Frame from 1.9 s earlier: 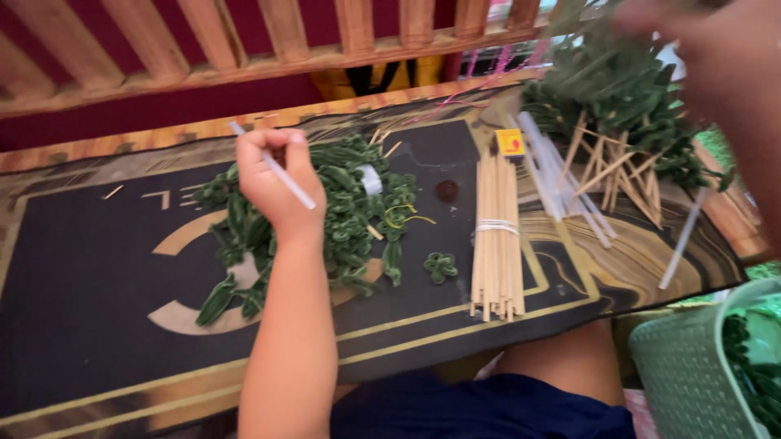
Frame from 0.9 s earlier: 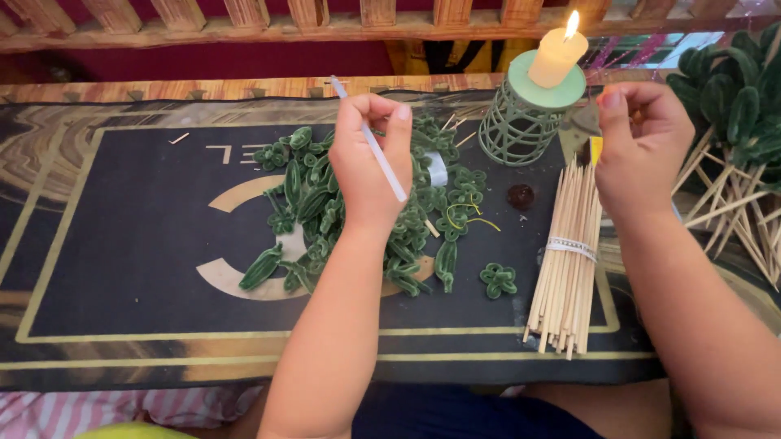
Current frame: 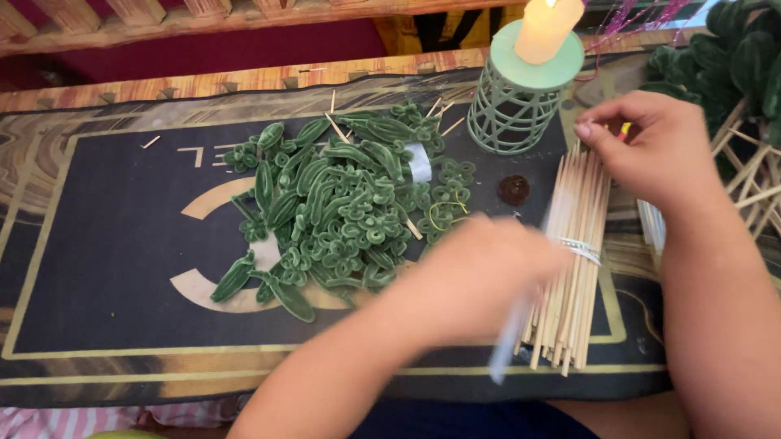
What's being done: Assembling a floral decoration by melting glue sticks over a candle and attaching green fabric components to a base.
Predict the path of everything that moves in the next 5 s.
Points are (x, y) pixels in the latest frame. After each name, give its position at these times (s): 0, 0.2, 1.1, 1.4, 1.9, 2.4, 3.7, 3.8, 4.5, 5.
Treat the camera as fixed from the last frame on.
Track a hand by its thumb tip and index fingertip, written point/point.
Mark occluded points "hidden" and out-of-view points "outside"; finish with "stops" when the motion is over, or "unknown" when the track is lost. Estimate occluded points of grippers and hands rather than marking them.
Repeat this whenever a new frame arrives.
translucent glue stick: (527, 293) (577, 323) (552, 378) (466, 271) (464, 80) (472, 54) (484, 59) stops
wooden skewer: hidden hidden (581, 279) (553, 334) (623, 113) (615, 117) (601, 119) stops
left hand: (533, 301)/(539, 283) (583, 371)/(586, 312) (564, 409)/(546, 428) (510, 384)/(495, 390) (530, 2)/outside (516, 24)/(510, 19) (530, 43)/(531, 25) stops
right hand: (580, 130)/(585, 126) (588, 122)/(598, 117) (618, 92)/(631, 93) (594, 168)/(571, 164) (628, 143)/(602, 115) (615, 109)/(598, 89) (600, 115)/(584, 96) stops

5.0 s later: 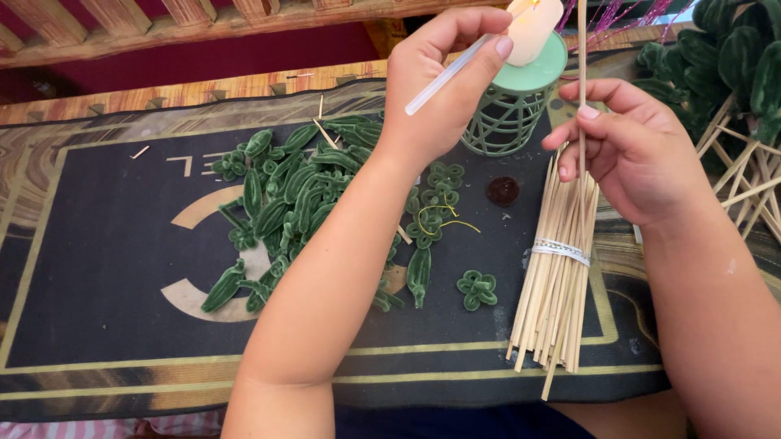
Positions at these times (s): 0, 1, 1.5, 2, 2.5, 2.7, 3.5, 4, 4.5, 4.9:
translucent glue stick: (465, 59) (464, 58) (447, 63) (450, 75) (463, 91) (464, 93) (476, 68) (463, 74) (295, 78) (214, 126)
wooden skewer: (582, 116) (580, 119) (573, 136) (568, 146) (567, 146) (568, 150) (578, 141) (574, 144) (595, 120) (574, 164)
left hand: (506, 44)/(508, 27) (504, 45)/(507, 29) (498, 35)/(513, 8) (514, 52)/(519, 43) (528, 80)/(533, 69) (532, 84)/(537, 76) (518, 50)/(530, 38) (521, 69)/(532, 68) (397, 45)/(444, 51) (261, 121)/(249, 117)
right hand: (580, 116)/(566, 98) (578, 118)/(563, 101) (570, 127)/(555, 112) (565, 134)/(547, 124) (567, 133)/(545, 122) (568, 133)/(541, 124) (583, 134)/(555, 123) (581, 140)/(552, 129) (605, 128)/(573, 106) (576, 146)/(541, 126)

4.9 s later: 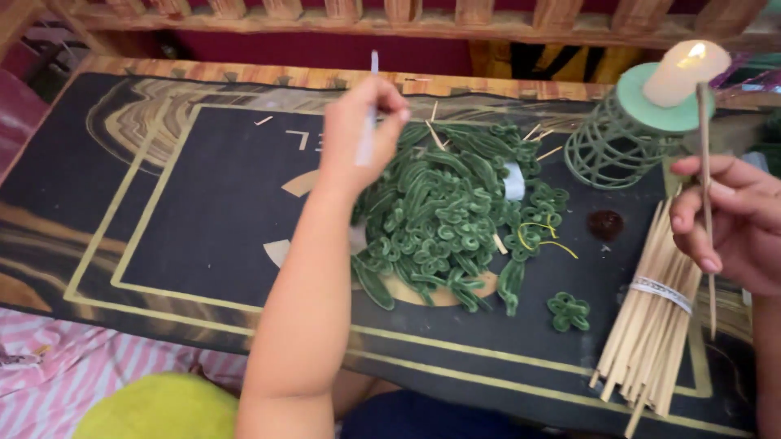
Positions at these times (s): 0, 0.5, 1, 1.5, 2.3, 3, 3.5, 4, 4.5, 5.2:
translucent glue stick: (370, 110) (417, 128) (387, 127) (430, 145) (468, 166) (492, 179) (482, 178) (480, 175) (480, 166) (488, 167)
wooden skewer: (708, 210) (643, 256) (589, 206) (593, 221) (619, 231) (635, 236) (644, 236) (657, 237) (657, 231) (656, 221)
green fuzzy leaf: hidden hidden (450, 135) (480, 151) (520, 177) (534, 187) (535, 185) (524, 198) (536, 196) (543, 192)
left hand: (409, 113)/(403, 108) (401, 143)/(419, 131) (454, 135)/(406, 119) (491, 157)/(447, 140) (523, 182)/(483, 164) (540, 194)/(504, 179) (545, 188)/(502, 174) (544, 191)/(499, 177) (541, 191)/(502, 172) (549, 185)/(514, 171)
right hand: (715, 193)/(679, 167) (635, 240)/(597, 233) (575, 193)/(548, 199) (573, 205)/(553, 203) (568, 202)/(561, 195) (554, 204)/(575, 206) (564, 201)/(582, 210) (549, 221)/(574, 231) (562, 220)/(587, 233) (564, 212)/(585, 207)

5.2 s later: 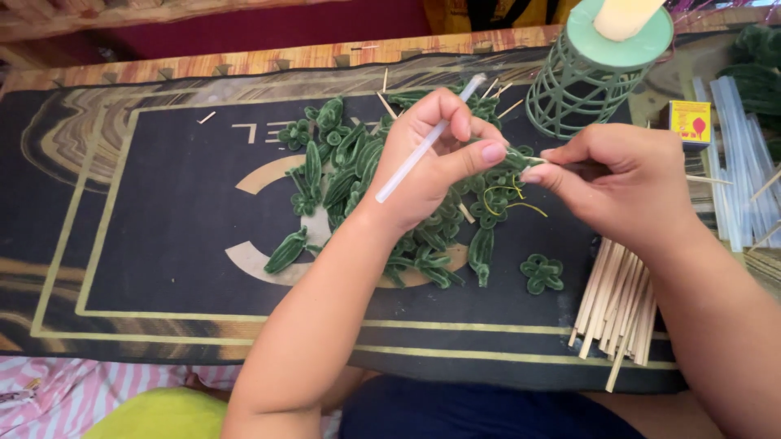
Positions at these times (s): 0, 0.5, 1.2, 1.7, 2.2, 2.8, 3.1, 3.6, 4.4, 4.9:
translucent glue stick: (431, 138) (344, 95) (566, 11) (571, 10) (569, 8) (566, 7) (565, 5) (604, 44) (628, 58) (634, 78)
wooden skewer: (622, 169) (660, 144) (718, 90) (708, 97) (706, 97) (704, 98) (701, 100) (695, 109) (700, 105) (690, 109)
green fuzzy leaf: (498, 156) (624, 24) outside outside outside outside outside outside outside outside
left hand: (499, 148)/(461, 138) (351, 54)/(389, 61) outside outside outside outside outside (686, 20)/outside (703, 37)/(714, 25) (689, 42)/(711, 40)
right hand: (527, 173)/(548, 164) (652, 108)/(664, 72) (737, 36)/(743, 9) (724, 40)/(733, 16) (722, 42)/(728, 15) (724, 40)/(731, 16) (714, 46)/(724, 24) (707, 53)/(705, 32) (704, 71)/(712, 29) (696, 70)/(711, 47)

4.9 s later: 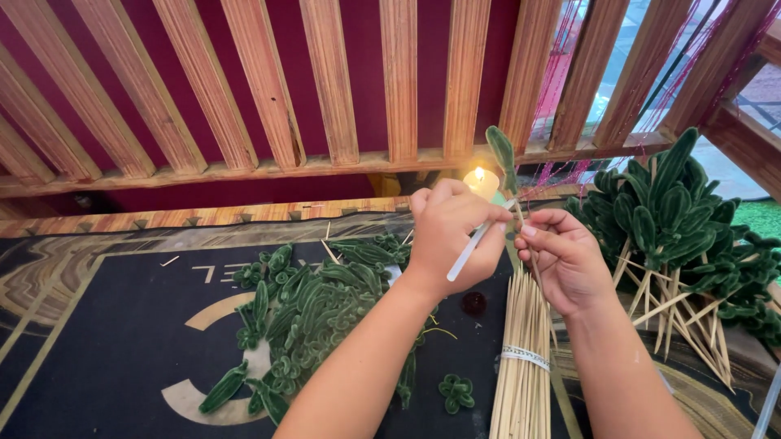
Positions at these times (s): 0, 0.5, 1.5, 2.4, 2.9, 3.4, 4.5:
translucent glue stick: (476, 240) (459, 230) (468, 226) (465, 215) (235, 220) (299, 253) (314, 281)
wooden skewer: (532, 254) (528, 254) (530, 259) (568, 232) (512, 274) (493, 291) (468, 304)
green fuzzy leaf: (502, 155) (500, 150) (502, 146) (567, 124) (451, 190) (414, 240) (378, 268)
left hand: (499, 222)/(509, 221) (501, 219)/(509, 211) (504, 214)/(508, 203) (493, 192)/(503, 200) (272, 207)/(275, 189) (308, 269)/(311, 263) (351, 290)/(334, 290)
right hand: (527, 230)/(533, 217) (524, 231)/(534, 221) (527, 227)/(535, 220) (567, 219)/(582, 209) (509, 260)/(519, 243) (477, 283)/(481, 266) (441, 298)/(445, 287)

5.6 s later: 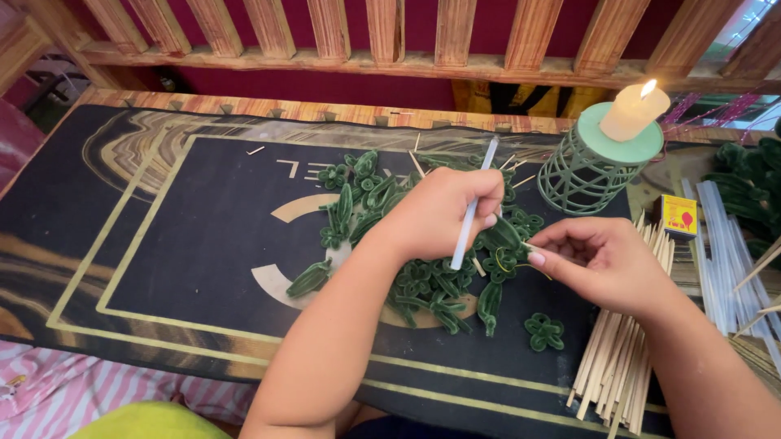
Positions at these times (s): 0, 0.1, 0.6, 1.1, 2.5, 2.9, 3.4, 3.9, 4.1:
translucent glue stick: (475, 202) (479, 203) (470, 198) (468, 188) (407, 149) (513, 136) (601, 100) (605, 111) (604, 112)
wooden skewer: (586, 266) (588, 260) (599, 266) (595, 270) (664, 235) (733, 196) (741, 198) stops
green fuzzy leaf: (481, 223) (483, 225) (465, 246) (444, 259) (566, 121) (735, 47) (753, 45) (780, 38) (773, 39)
green fuzzy leaf: (502, 234) (506, 233) (505, 234) (496, 244) (643, 148) (759, 104) (778, 105) (774, 106) outside
left hand: (480, 221)/(475, 215) (485, 219)/(478, 214) (490, 216)/(476, 201) (483, 220)/(471, 200) (432, 123)/(440, 127) (510, 112)/(539, 68) (646, 81)/(637, 61) (636, 101)/(632, 95) (635, 102)/(630, 97)
right hand: (531, 258)/(530, 251) (527, 261)/(534, 252) (524, 261)/(544, 261) (518, 272)/(539, 273) (629, 189)/(649, 184) (725, 148)/(739, 142) (735, 150)/(751, 147) stops

